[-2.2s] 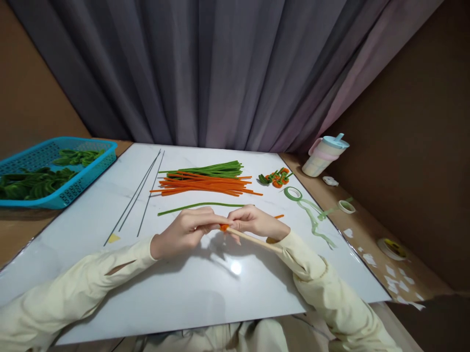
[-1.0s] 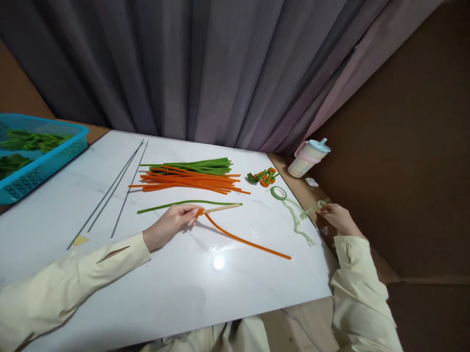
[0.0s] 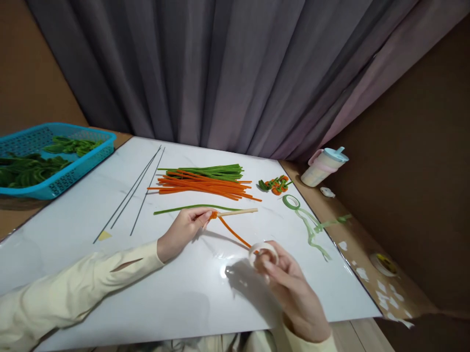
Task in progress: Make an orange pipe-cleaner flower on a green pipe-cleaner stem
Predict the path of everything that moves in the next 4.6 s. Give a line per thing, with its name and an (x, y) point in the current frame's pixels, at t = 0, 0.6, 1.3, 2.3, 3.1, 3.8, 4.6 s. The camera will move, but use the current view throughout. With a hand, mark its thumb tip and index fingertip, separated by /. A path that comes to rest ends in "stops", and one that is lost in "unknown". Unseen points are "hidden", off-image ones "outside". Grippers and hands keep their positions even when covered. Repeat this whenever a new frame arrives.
orange pipe cleaner: (236, 236) (234, 230) (239, 216) (234, 208) (235, 208) (231, 207) (227, 210)
wooden stick: (233, 213) (246, 225) (246, 224) (242, 228) (243, 230) (245, 236) (247, 244)
white tape roll: (263, 256) (237, 254) (224, 248) (219, 249) (222, 257) (220, 275) (322, 264)
left hand: (215, 211)/(212, 226) (217, 221)/(228, 222) (211, 222)/(227, 220) (207, 227)/(227, 223) (209, 225)/(228, 224) (207, 233)/(233, 229) (210, 243)/(233, 235)
right hand: (266, 262)/(263, 257) (232, 238)/(244, 256) (224, 250)/(215, 257) (219, 255)/(213, 269) (222, 266)/(219, 283) (225, 285)/(219, 299) (312, 265)/(306, 264)

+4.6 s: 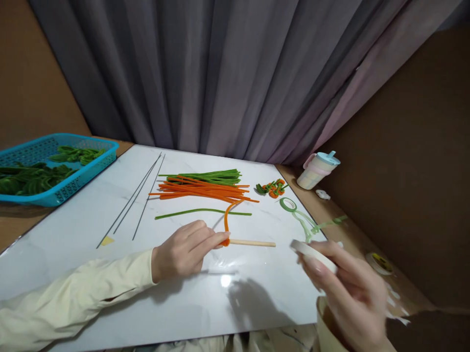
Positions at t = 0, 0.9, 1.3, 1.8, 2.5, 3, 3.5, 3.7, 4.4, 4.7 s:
orange pipe cleaner: (227, 211) (227, 220) (224, 217) (225, 224) (227, 220) (242, 219) (249, 223) (248, 223) (230, 239) (226, 240)
wooden stick: (246, 242) hidden hidden hidden hidden (247, 248) (250, 245) (253, 249) (256, 246) (257, 248)
white tape roll: (314, 257) (240, 232) (237, 232) (234, 234) (233, 235) (291, 210) (331, 224) (341, 230) stops
left hand: (212, 242)/(233, 234) (212, 245)/(230, 247) (212, 245)/(225, 254) (221, 250)/(222, 257) (219, 245)/(223, 254) (222, 231)/(225, 240) (229, 237)/(225, 247) (229, 240)/(228, 251) (222, 233)/(229, 236) (210, 242)/(241, 246)
right hand: (305, 259)/(300, 259) (230, 243)/(246, 257) (230, 243)/(243, 257) (227, 244)/(243, 260) (230, 248)/(243, 258) (277, 211)/(286, 214) (318, 217)/(323, 218) (268, 231)/(261, 215) (230, 235)/(224, 242) (227, 240)/(218, 249)

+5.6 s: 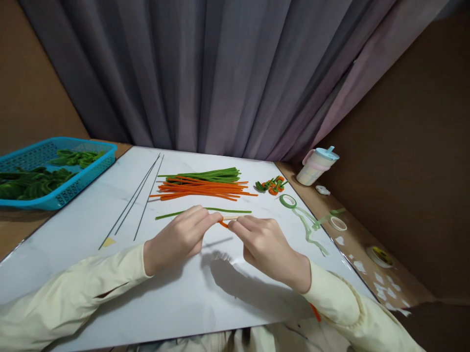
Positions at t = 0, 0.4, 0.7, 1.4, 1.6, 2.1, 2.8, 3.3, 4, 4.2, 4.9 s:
orange pipe cleaner: (224, 224) (224, 227) (221, 233) (213, 210) (215, 218) (219, 221) (217, 216) (223, 226) (216, 207) (213, 208) (219, 221)
wooden stick: (245, 238) (243, 236) (248, 251) (230, 210) (227, 216) (241, 231) (228, 209) (241, 235) (232, 205) (226, 204) (238, 227)
left hand: (204, 223)/(225, 221) (214, 222)/(223, 231) (212, 224)/(225, 225) (197, 204)/(213, 207) (194, 215)/(214, 215) (215, 212)/(220, 220) (198, 215)/(219, 210) (209, 219)/(226, 220) (206, 207)/(217, 202) (201, 207)/(211, 204) (214, 213)/(210, 226)
right hand: (247, 231)/(233, 236) (241, 211)/(228, 226) (226, 222)/(224, 240) (213, 217)/(209, 234) (220, 228)/(222, 240) (227, 215)/(230, 227) (221, 222)/(221, 234) (233, 218)/(230, 229) (218, 215)/(217, 232) (218, 223)/(222, 234) (229, 216)/(229, 224)

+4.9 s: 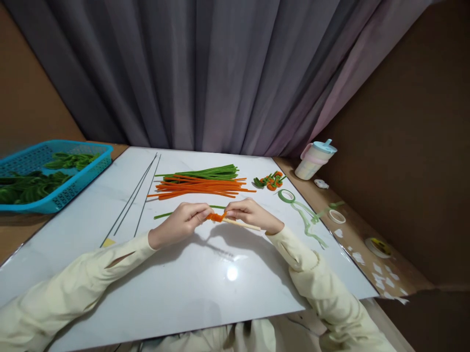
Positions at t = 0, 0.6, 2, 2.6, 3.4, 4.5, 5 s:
orange pipe cleaner: (217, 217) (218, 209) (217, 239) (207, 223) (214, 220) (218, 240) (215, 225)
wooden stick: (236, 223) (232, 201) (235, 244) (227, 217) (229, 215) (236, 241) (230, 219)
left hand: (211, 210)/(207, 223) (215, 212)/(218, 218) (216, 245)/(219, 244) (213, 225)/(218, 215) (216, 223)/(222, 218) (217, 245)/(220, 239) (213, 229)/(221, 221)
right hand: (226, 212)/(227, 220) (221, 208)/(223, 220) (220, 231)/(226, 239) (220, 218)/(222, 225) (229, 225)/(232, 231) (218, 229)/(228, 239) (219, 219)/(222, 229)

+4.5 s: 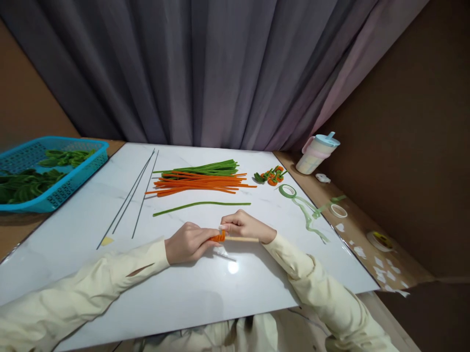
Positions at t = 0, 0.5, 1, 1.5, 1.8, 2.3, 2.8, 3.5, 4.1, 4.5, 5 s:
orange pipe cleaner: (219, 238) (215, 222) (214, 213) (223, 225) (221, 231) (217, 222) (215, 211) (223, 229) (215, 212) (216, 210) (224, 225)
wooden stick: (237, 239) (231, 216) (223, 205) (233, 226) (236, 232) (231, 216) (224, 203) (235, 232) (227, 206) (223, 203) (234, 227)
left hand: (217, 242)/(220, 236) (214, 226)/(222, 218) (210, 214)/(214, 207) (215, 231)/(222, 225) (216, 236)/(223, 228) (213, 227)/(223, 218) (209, 212)/(214, 206) (217, 232)/(223, 228) (210, 217)/(218, 206) (209, 213)/(216, 205) (216, 229)/(225, 225)
right hand: (219, 227)/(228, 236) (219, 216)/(223, 226) (225, 225)/(223, 228) (234, 215)/(229, 220) (227, 219)/(230, 225) (221, 215)/(222, 222) (222, 222)/(221, 227) (227, 220)/(232, 227) (215, 216)/(216, 226) (219, 218)/(225, 227) (234, 219)/(231, 222)

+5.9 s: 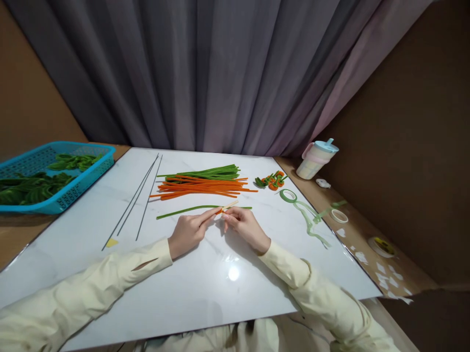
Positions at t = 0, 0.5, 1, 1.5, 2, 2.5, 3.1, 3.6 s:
orange pipe cleaner: (220, 211) (224, 223) (230, 239) (223, 213) (222, 212) (220, 218) (231, 240) (223, 220)
wooden stick: (228, 206) (234, 222) (241, 240) (231, 209) (230, 207) (234, 222) (240, 241) hidden
left hand: (211, 217)/(219, 208) (216, 226)/(225, 220) (214, 242)/(228, 236) (210, 221)/(221, 211) (212, 220)/(220, 210) (212, 222)/(220, 216) (215, 241)/(229, 238) (216, 220)/(222, 217)
right hand: (224, 213)/(224, 219) (231, 221)/(226, 220) (228, 232)/(230, 227) (227, 211)/(229, 215) (230, 219)/(225, 221) (224, 220)/(221, 219) (227, 221)/(228, 224) (228, 220)/(221, 220)

